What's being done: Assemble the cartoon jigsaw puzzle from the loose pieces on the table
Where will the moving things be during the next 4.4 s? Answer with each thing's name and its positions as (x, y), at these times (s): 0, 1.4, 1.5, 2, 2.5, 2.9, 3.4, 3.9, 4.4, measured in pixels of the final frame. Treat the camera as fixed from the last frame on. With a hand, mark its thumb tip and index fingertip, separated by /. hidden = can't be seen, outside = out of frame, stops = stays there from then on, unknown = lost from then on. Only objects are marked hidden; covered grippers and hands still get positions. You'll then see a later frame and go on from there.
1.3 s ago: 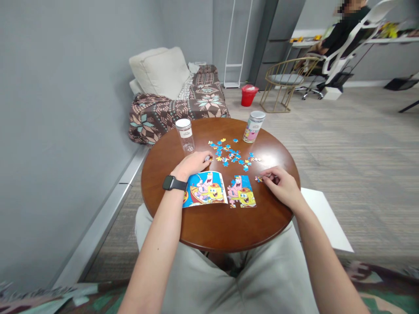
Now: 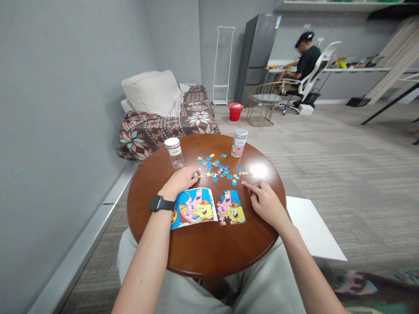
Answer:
left hand: (198, 176)/(200, 178) (197, 176)/(199, 177) (197, 176)/(198, 177) (205, 177)/(209, 177) (212, 178)/(214, 175) (213, 179)/(216, 175) (213, 180)/(210, 180) (209, 181)/(208, 180) (209, 182)/(207, 183)

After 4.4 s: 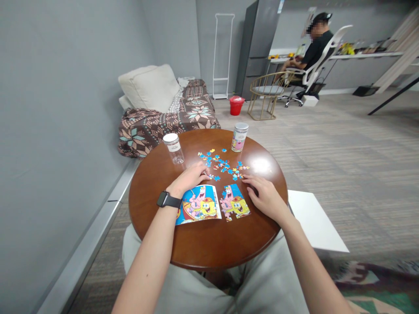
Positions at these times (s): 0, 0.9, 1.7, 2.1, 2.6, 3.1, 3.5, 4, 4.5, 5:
small pinkish jigsaw piece: (211, 177) (223, 184) (237, 203) (235, 209) (233, 211) (234, 212) (234, 216) (234, 217) (232, 216) (230, 215)
left hand: (209, 177)/(207, 178) (221, 185)/(218, 187) (226, 202)/(224, 196) stops
right hand: (250, 188)/(241, 183) (250, 187)/(241, 184) (238, 203)/(236, 205) (238, 211)/(237, 216) (238, 212)/(236, 215) (238, 211)/(235, 216) (247, 209)/(243, 213) (244, 224)/(234, 218) (244, 225)/(231, 216) (246, 223)/(235, 216)

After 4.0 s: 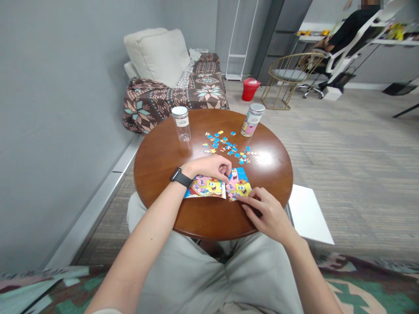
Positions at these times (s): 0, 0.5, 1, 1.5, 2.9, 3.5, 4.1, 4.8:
cartoon reference picture sheet: (205, 186) (205, 186) (205, 186) (204, 184) (197, 175) stops
left hand: (228, 184)/(226, 178) (228, 184)/(226, 178) (229, 184)/(226, 177) (222, 180)/(219, 172) (208, 169)/(210, 154) (212, 155)/(209, 154) (209, 152)/(204, 152) (211, 157)/(204, 156)
right hand: (245, 205)/(235, 199) (244, 206)/(233, 196) (247, 204)/(236, 196) (244, 204)/(231, 191) (229, 154)/(220, 151) (223, 148)/(219, 146) (225, 151)/(220, 151) (226, 150)/(222, 149)

